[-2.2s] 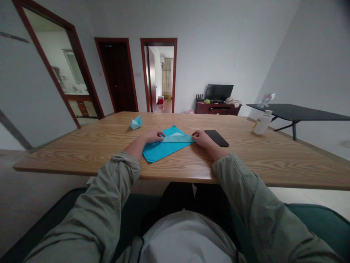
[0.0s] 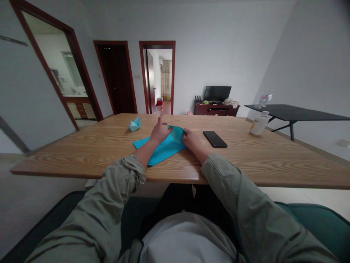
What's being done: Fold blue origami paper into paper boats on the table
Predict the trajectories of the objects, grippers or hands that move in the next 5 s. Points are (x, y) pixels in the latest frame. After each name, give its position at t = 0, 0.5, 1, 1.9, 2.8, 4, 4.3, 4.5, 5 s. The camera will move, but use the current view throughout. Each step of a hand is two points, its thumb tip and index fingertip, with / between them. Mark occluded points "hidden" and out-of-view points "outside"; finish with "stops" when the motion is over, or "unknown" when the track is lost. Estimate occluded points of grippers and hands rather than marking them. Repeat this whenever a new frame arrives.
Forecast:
light blue origami paper boat: (177, 135) (176, 136) (178, 141) (178, 144) (179, 144) (178, 130) (180, 129) (181, 129) (178, 134)
left hand: (172, 129)/(167, 117) (168, 132)/(172, 128) (170, 147)/(178, 143) (175, 140)/(176, 137) (177, 145)/(177, 133) (175, 133)/(175, 131) (172, 135)/(175, 133) (174, 136)/(176, 134) (177, 135)/(177, 127)
right hand: (184, 135)/(181, 133) (185, 135)/(181, 130) (179, 147)/(179, 139) unknown

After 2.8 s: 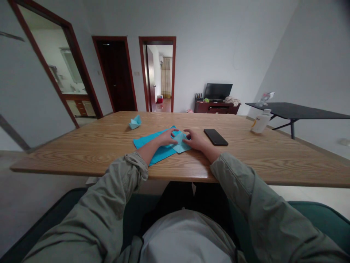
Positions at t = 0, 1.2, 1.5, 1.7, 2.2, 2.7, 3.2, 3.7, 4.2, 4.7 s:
light blue origami paper boat: (180, 142) (178, 128) (181, 126) (182, 127) (179, 132) (177, 133) (174, 132) (177, 126) (178, 129) (177, 133)
left hand: (178, 143)/(178, 130) (176, 131)/(176, 129) (173, 132)/(176, 131) (174, 134)/(177, 132) (178, 133)/(178, 125) (177, 133)/(175, 135) (174, 126)/(175, 129) (181, 132)/(179, 126) (179, 132)/(180, 125) (175, 132)/(178, 125)
right hand: (184, 140)/(184, 131) (185, 124)/(180, 126) (184, 128)/(182, 129) (183, 130)/(182, 130) (182, 129)/(176, 132) (178, 134)/(178, 128) (175, 139)/(174, 127) (177, 134)/(176, 127) (179, 134)/(179, 123) (184, 134)/(179, 126)

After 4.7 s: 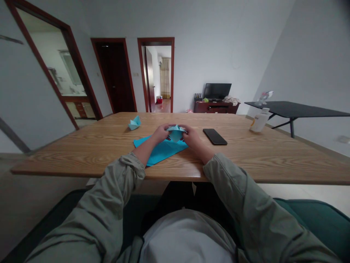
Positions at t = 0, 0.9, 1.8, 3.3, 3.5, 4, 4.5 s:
light blue origami paper boat: (176, 133) (175, 132) (175, 135) (175, 141) stops
left hand: (173, 132)/(176, 125) (176, 132)/(174, 126) (176, 136)/(176, 134) (164, 139)/(170, 140) stops
right hand: (183, 134)/(178, 126) (183, 136)/(177, 126) (177, 134)/(177, 134) (186, 137)/(181, 139) (186, 137)/(182, 139) (187, 137)/(184, 139) (188, 137)/(185, 139)

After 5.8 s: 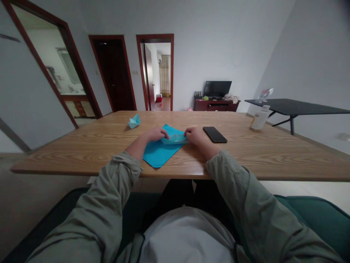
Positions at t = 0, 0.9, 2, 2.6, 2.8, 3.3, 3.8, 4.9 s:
light blue origami paper boat: (174, 139) (175, 140) (171, 139) (171, 140) (172, 140) (172, 141) (172, 140) (142, 106)
left hand: (162, 137)/(168, 139) (164, 138)/(169, 140) (163, 138)/(168, 139) (164, 139)/(171, 139) (165, 140)/(172, 140) (165, 140)/(172, 140) (170, 138)/(173, 140) (142, 118)/(141, 117)

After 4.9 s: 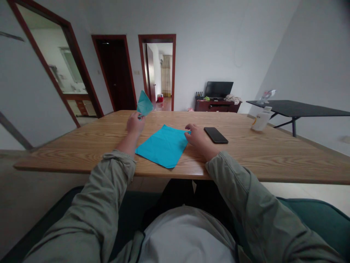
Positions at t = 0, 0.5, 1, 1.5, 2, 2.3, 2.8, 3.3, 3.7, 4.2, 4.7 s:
light blue origami paper boat: (144, 105) (145, 122) (145, 122) (146, 121) (147, 122) (148, 123) (148, 123) (150, 123) (159, 122) (172, 135) (173, 135)
left hand: (143, 118)/(143, 116) (142, 123)/(137, 118) (149, 131)/(148, 130) (146, 129)/(146, 122) (144, 127)/(145, 119) (147, 129)/(148, 124) (148, 131)/(150, 128) (153, 134)/(153, 133) (156, 129)/(157, 127) (164, 136)/(165, 137) (167, 141)/(169, 141)
right hand: (187, 133)/(186, 129) (187, 135)/(184, 133) (185, 139)/(183, 140) (185, 139)/(183, 140) (184, 139)/(184, 140) (185, 139)/(183, 140) (185, 139)/(183, 140) (185, 139)/(184, 141) (185, 139)/(183, 139) (182, 141)/(179, 137) (181, 142)/(179, 139)

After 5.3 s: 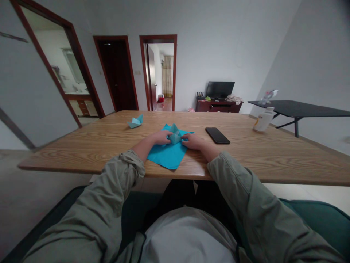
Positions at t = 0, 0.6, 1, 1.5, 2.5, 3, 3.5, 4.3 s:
left hand: (169, 142)/(174, 139) (170, 142)/(174, 139) (171, 143)/(174, 141) (171, 143)/(173, 142) (169, 138)/(171, 136) (171, 143)/(177, 137) (173, 143)/(176, 140) (168, 136)/(171, 131)

